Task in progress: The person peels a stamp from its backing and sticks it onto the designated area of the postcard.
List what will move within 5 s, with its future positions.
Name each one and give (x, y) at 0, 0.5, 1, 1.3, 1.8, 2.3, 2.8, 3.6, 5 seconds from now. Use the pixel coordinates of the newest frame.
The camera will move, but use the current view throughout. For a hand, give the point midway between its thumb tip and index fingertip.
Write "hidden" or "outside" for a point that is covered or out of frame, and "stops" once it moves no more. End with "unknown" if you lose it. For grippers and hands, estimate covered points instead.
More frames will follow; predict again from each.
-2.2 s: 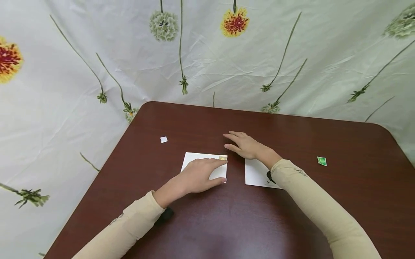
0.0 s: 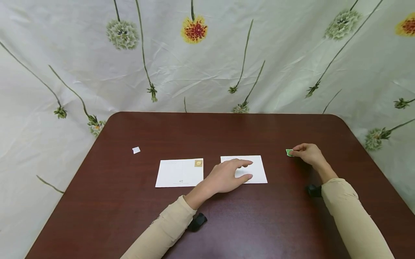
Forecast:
green postage stamp: (290, 153) (293, 151) (292, 147) (276, 141) (239, 144) (229, 147) (225, 143) stops
left hand: (243, 168) (242, 169) (238, 165) (234, 160) (223, 150) (220, 152) (215, 148) (216, 147) (215, 142)
right hand: (282, 151) (286, 149) (285, 144) (269, 139) (233, 143) (223, 146) (217, 144) stops

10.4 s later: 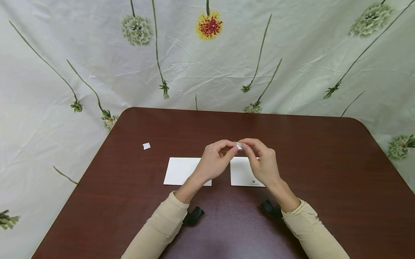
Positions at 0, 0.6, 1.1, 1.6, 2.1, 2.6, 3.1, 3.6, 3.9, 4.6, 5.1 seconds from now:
green postage stamp: (239, 145) (239, 144) (240, 144) (241, 143) (241, 144) (242, 143) (244, 142) (246, 141) (247, 140) stops
right hand: (233, 144) (234, 144) (236, 143) (236, 143) (236, 142) (237, 141) (239, 140) (241, 139) stops

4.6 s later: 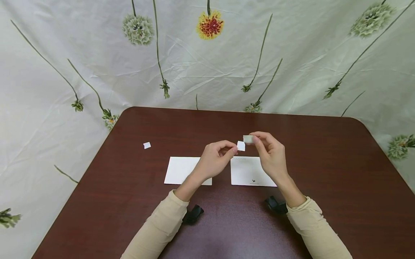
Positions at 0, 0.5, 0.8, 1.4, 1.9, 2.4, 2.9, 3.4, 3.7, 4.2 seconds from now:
white stamp backing paper: (241, 146) (240, 146) (236, 143) (223, 134) (207, 127) (185, 124) (175, 127) (167, 135) (163, 138) (160, 140)
left hand: (229, 150) (229, 150) (225, 147) (212, 139) (197, 132) (177, 128) (167, 130) (158, 138) (154, 141) (151, 142)

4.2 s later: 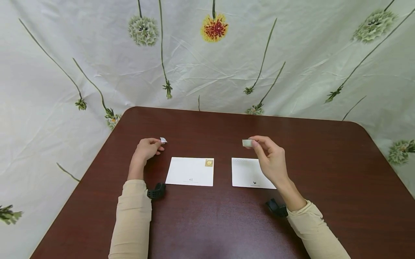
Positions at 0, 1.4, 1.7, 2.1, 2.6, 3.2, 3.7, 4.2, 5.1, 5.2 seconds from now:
green postage stamp: (248, 143) (247, 144) (249, 143) (250, 142) (250, 142) (248, 143) (245, 145) (242, 144) (241, 149) (242, 150)
left hand: (153, 142) (144, 142) (146, 135) (163, 123) (196, 130) (230, 151) (233, 151) (230, 146) (230, 150) (231, 152)
right hand: (242, 142) (243, 142) (243, 141) (245, 140) (245, 141) (244, 141) (241, 144) (234, 148) (235, 145) (237, 145)

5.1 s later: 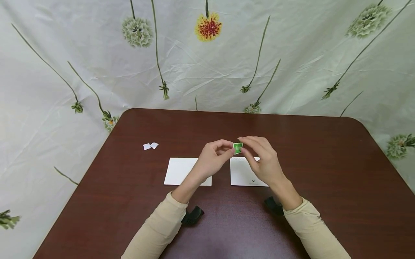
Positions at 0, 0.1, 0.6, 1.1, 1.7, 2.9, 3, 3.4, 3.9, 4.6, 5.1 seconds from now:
green postage stamp: (238, 147) (239, 148) (241, 148) (245, 145) (253, 143) (268, 157) (268, 159) stops
left hand: (227, 150) (228, 151) (230, 150) (231, 145) (239, 155) (239, 189) unknown
right hand: (232, 144) (233, 144) (234, 146) (238, 144) (246, 142) (260, 155) stops

